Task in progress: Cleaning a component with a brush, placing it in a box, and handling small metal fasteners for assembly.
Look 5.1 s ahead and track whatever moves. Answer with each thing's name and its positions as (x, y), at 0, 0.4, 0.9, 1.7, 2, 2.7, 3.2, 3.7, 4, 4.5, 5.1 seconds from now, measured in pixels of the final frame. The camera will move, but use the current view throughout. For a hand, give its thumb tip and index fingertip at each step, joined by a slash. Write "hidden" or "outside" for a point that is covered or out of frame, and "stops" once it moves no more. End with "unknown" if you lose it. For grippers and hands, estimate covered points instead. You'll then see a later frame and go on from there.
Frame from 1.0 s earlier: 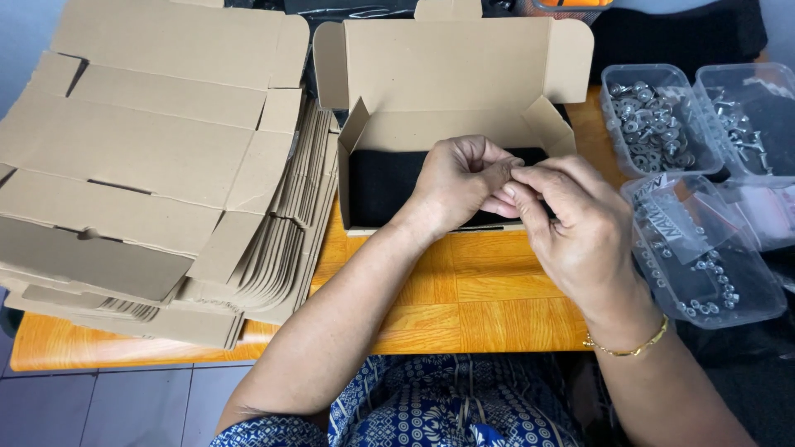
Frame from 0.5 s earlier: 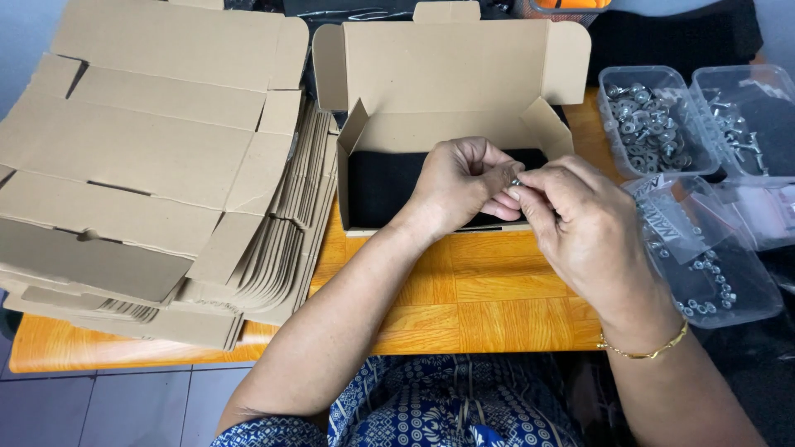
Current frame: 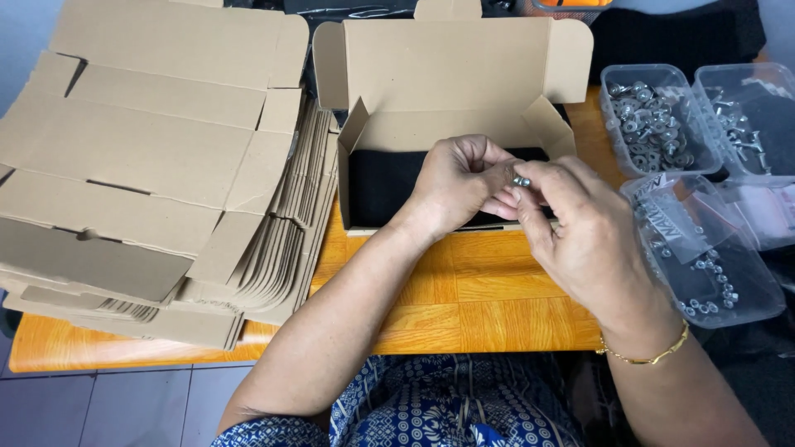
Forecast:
right hand: (521, 191)/(521, 167) (498, 205)/(526, 167) (524, 196)/(528, 161) (520, 192)/(541, 157) (521, 186)/(543, 188) (518, 195)/(536, 181) (518, 192)/(537, 189) (514, 203)/(537, 168) (521, 189)/(541, 195) (523, 191)/(537, 186) (520, 196)/(536, 190)

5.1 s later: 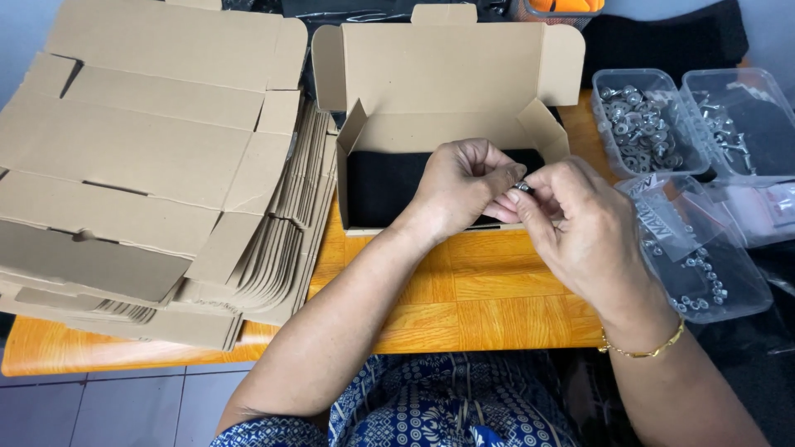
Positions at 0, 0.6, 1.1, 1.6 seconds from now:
right hand: (519, 196)/(535, 189) (516, 193)/(535, 205) stops

